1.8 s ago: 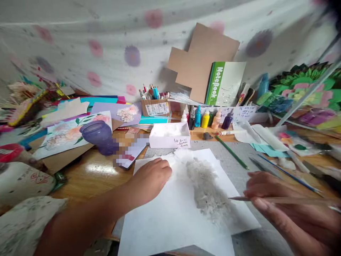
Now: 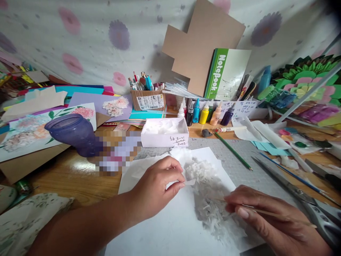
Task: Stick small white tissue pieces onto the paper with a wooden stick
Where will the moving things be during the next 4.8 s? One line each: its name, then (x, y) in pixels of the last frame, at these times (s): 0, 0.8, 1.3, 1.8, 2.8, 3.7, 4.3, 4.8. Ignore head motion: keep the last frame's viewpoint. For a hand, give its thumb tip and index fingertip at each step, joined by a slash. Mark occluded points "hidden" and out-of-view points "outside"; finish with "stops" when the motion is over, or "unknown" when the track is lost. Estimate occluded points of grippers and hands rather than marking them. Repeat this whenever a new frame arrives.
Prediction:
flat wooden stick: (260, 211) (256, 213) (246, 222) (252, 220) (237, 205) (250, 199) (239, 199) (250, 210)
small white tissue piece: (189, 183) (189, 185) (193, 185) (202, 193) (209, 204) (211, 212) hidden hidden
left hand: (180, 182)/(183, 188) (184, 181)/(181, 187) (189, 185)/(189, 193) (196, 193)/(197, 201) (204, 203)/(200, 214) (198, 213)/(211, 220) (198, 218)/(213, 221) (195, 221)/(208, 228)
right hand: (236, 209)/(227, 204) (230, 209)/(225, 209) (225, 218)/(220, 219) (229, 215)/(221, 212) (222, 203)/(222, 209) (237, 202)/(236, 213) (228, 201)/(226, 209) (235, 210)/(229, 218)

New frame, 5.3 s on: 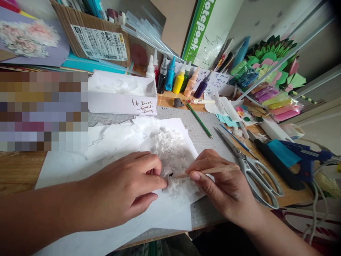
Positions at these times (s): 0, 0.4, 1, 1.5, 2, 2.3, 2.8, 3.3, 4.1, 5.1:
flat wooden stick: (206, 171) (209, 174) (215, 183) (216, 184) (213, 180) (236, 177) (198, 172) (217, 159) (237, 190) (234, 180)
small white tissue piece: hidden hidden hidden (123, 126) (175, 172) (177, 174) (175, 175) hidden hidden hidden
left hand: (150, 188)/(160, 195) (142, 160)/(147, 166) (105, 148)/(121, 143) (109, 130)/(106, 136) (166, 170)/(168, 179) (166, 171)/(170, 180) (165, 170)/(170, 178) (163, 176)/(174, 177) (165, 191)/(183, 189) (164, 195)/(184, 186)
right hand: (194, 174)/(188, 182) (195, 175)/(189, 181) (200, 182)/(193, 192) (200, 185)/(194, 192) (203, 182)/(201, 191) (218, 177)/(210, 188) (187, 173)/(185, 181) (202, 161)/(199, 173) (222, 191)/(224, 208) (221, 182)/(219, 197)

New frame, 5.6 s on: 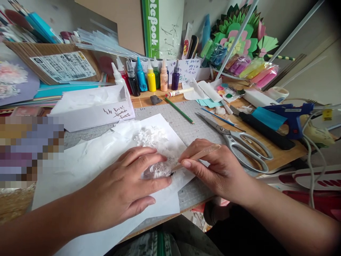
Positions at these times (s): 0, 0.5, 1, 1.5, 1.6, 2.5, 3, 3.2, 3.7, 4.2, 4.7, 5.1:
flat wooden stick: (195, 157) (197, 159) (199, 164) (199, 164) (199, 161) (213, 147) (214, 154) (215, 155) (218, 152) (226, 163) (200, 183) (194, 177)
small white tissue piece: hidden hidden hidden hidden hidden hidden hidden (106, 141) (107, 136) (173, 172) (173, 175) (167, 170)
left hand: (151, 191)/(171, 182) (152, 192)/(170, 180) (153, 196)/(173, 177) (154, 199)/(172, 181) (154, 198)/(171, 181) (80, 140)/(84, 141) (104, 147)/(105, 139) (103, 146)/(109, 141) (101, 139)/(100, 146) (167, 176)/(159, 188) (164, 176)/(163, 185) (158, 170)/(154, 177)
right hand: (182, 162)/(182, 171) (185, 165)/(191, 177) (186, 172)/(187, 184) (189, 169)/(192, 182) (189, 166)/(193, 178) (203, 150)/(198, 156) (205, 157)/(198, 166) (205, 158)/(197, 167) (206, 156)/(201, 164) (212, 168)/(206, 179) (186, 187)/(182, 188) (181, 181)/(179, 185)

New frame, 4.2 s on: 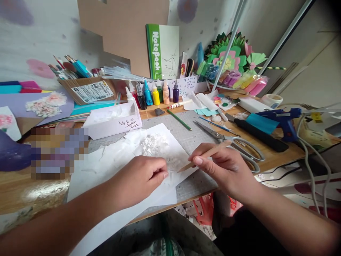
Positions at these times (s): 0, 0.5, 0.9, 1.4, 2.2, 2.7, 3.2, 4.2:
flat wooden stick: (204, 156) (190, 174) (186, 171) (195, 155) (197, 160) (187, 155) (183, 158) (190, 153)
small white tissue piece: hidden hidden hidden hidden hidden hidden (120, 143) (174, 175)
left hand: (167, 172)/(160, 182) (165, 173)/(164, 181) (159, 167)/(156, 173) (165, 173)/(169, 172) (165, 176)/(169, 180) (164, 176)/(170, 180) (118, 144)/(122, 140) (170, 176)/(166, 180)
right hand: (193, 159)/(191, 168) (178, 176)/(177, 179) (175, 173)/(174, 176) (182, 161)/(183, 169) (184, 164)/(188, 174) (176, 160)/(181, 168) (176, 159)/(176, 168) (179, 157)/(182, 166)

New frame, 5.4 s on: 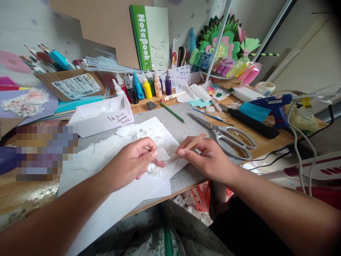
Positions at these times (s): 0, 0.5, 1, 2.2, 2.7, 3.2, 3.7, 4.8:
flat wooden stick: (187, 148) (183, 148) (184, 149) (181, 155) (184, 149) (194, 142) (186, 149) (178, 157)
left hand: (160, 152)/(153, 158) (160, 152)/(152, 156) (158, 152)/(152, 159) (158, 152)/(153, 158) (160, 155)/(155, 162) (162, 158)/(154, 165) (161, 160)/(159, 165) (156, 153)/(157, 156)
right hand: (179, 151)/(179, 160) (173, 153)/(175, 160) (174, 151)/(178, 160) (170, 161)/(171, 169) (176, 152)/(177, 160) (184, 145)/(183, 152) (175, 154)/(177, 161) (167, 162)/(168, 167)

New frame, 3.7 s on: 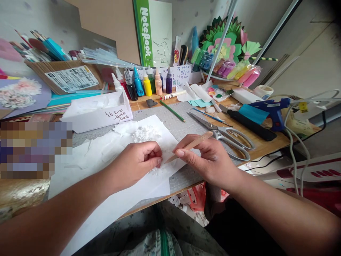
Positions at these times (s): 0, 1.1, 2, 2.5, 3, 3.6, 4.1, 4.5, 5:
flat wooden stick: (188, 148) (179, 156) (190, 164) (193, 156) (190, 160) (193, 149) (192, 146) (191, 159) (193, 159)
left hand: (161, 159)/(159, 164) (156, 152)/(156, 154) (151, 165)/(157, 163) (146, 157)/(149, 159) (150, 164)/(160, 166) (152, 167)/(158, 168) (153, 172)/(166, 161) (151, 173)/(163, 162) (151, 174)/(163, 163)
right hand: (176, 152)/(178, 160) (167, 161)/(168, 166) (181, 166)/(174, 167) (181, 163)/(171, 159) (179, 165)/(167, 162) (180, 155)/(173, 151) (182, 153)/(172, 148) (180, 165)/(170, 163) (180, 162)/(174, 163)

